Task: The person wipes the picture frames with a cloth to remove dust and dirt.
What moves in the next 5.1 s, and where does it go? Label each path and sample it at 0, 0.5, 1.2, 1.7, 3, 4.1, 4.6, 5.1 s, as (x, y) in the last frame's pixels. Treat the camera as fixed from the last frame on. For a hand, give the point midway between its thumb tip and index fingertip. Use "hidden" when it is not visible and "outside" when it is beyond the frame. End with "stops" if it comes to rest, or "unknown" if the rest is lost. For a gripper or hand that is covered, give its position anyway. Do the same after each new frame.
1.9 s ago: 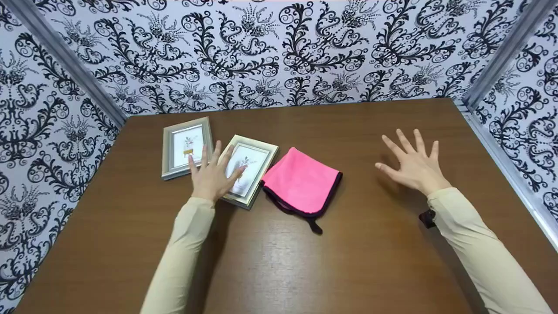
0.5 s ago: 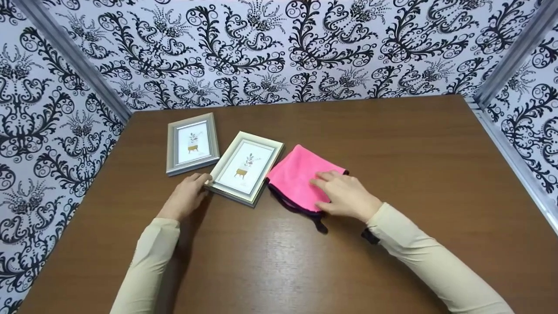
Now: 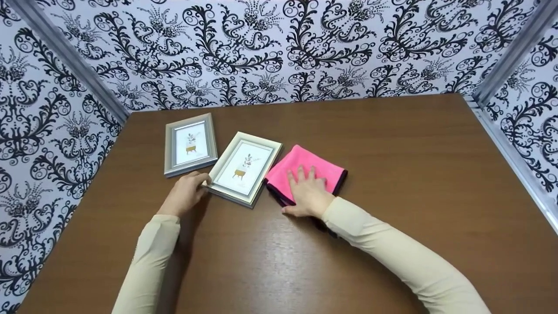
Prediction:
cream-gold picture frame: (244, 168) (244, 168) (244, 168) (248, 166) (312, 160) (342, 168) stops
pink cloth with black trim: (306, 177) (310, 169) (312, 168) (312, 168) (376, 144) (382, 132) (375, 133) (358, 130)
left hand: (210, 190) (212, 191) (213, 191) (217, 193) (290, 187) (324, 200) stops
right hand: (287, 193) (298, 186) (305, 185) (305, 181) (374, 130) (391, 124) (363, 133) (344, 136)

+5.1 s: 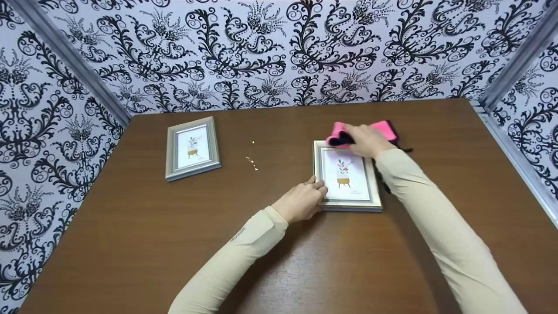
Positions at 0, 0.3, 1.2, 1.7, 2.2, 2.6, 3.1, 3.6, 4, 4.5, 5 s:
pink cloth with black trim: (362, 135) (330, 136) (356, 134) (329, 135) (367, 135) (371, 143) (332, 146) (338, 146) (364, 146) (342, 146) (344, 150)
right hand: (348, 141) (320, 144) (343, 140) (322, 142) (358, 143) (357, 155) (324, 160) (341, 161) (363, 165) (334, 164) (348, 164)

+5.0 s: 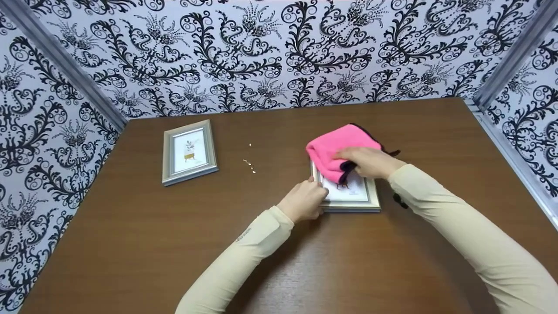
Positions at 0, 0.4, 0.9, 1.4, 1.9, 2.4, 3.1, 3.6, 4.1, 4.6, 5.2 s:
pink cloth with black trim: (342, 151) (358, 134) (369, 142) (382, 183) (384, 173) (373, 137) (387, 179) (371, 192) (367, 175) (357, 143) (364, 176)
right hand: (345, 165) (358, 146) (370, 147) (384, 186) (387, 173) (377, 137) (391, 180) (378, 208) (380, 189) (364, 151) (381, 187)

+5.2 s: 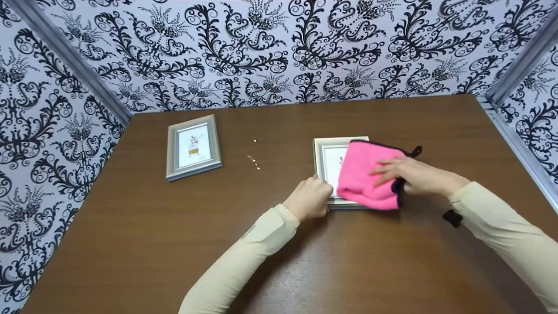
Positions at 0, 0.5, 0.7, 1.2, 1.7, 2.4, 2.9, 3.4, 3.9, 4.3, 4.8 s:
pink cloth with black trim: (371, 174) (372, 175) (368, 156) (368, 140) (373, 143) (348, 140) (328, 145) (357, 146) (360, 147) (358, 145) (332, 144)
right hand: (388, 186) (385, 185) (380, 171) (370, 152) (368, 158) (338, 155) (336, 159) (357, 163) (354, 165) (347, 160) (333, 162)

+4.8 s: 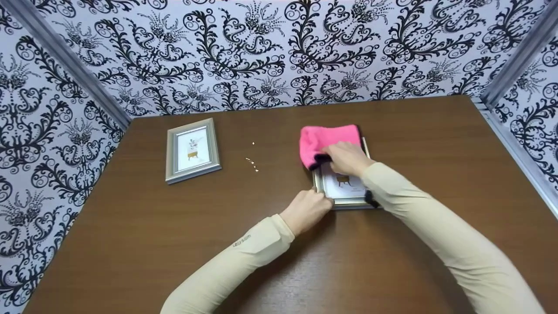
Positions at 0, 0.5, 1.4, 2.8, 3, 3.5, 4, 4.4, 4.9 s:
pink cloth with black trim: (330, 146) (348, 151) (323, 160) (331, 160) (330, 160) (358, 155) (358, 172) (330, 171) (349, 169)
right hand: (331, 163) (352, 169) (334, 178) (329, 178) (330, 179) (357, 173) (353, 190) (339, 188) (355, 186)

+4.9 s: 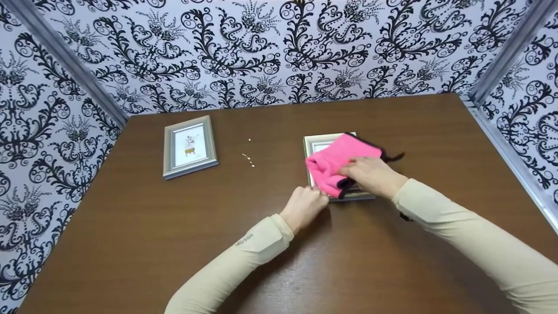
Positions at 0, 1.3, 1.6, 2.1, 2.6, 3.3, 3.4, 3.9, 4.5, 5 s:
cream-gold picture frame: (337, 167) (335, 165) (335, 164) (335, 165) (331, 171) stops
pink cloth with black trim: (343, 163) (349, 175) (355, 176) (355, 176) (339, 181) (355, 186) (364, 185) (366, 182) (332, 197) (375, 188)
left hand: (321, 199) (305, 191) (307, 155) (312, 150) (308, 155) (307, 155) (307, 156) (301, 157) (300, 159) (301, 154)
right hand: (348, 179) (351, 190) (356, 192) (358, 195) (338, 200) (359, 201) (364, 202) (360, 193) (343, 212) (381, 202)

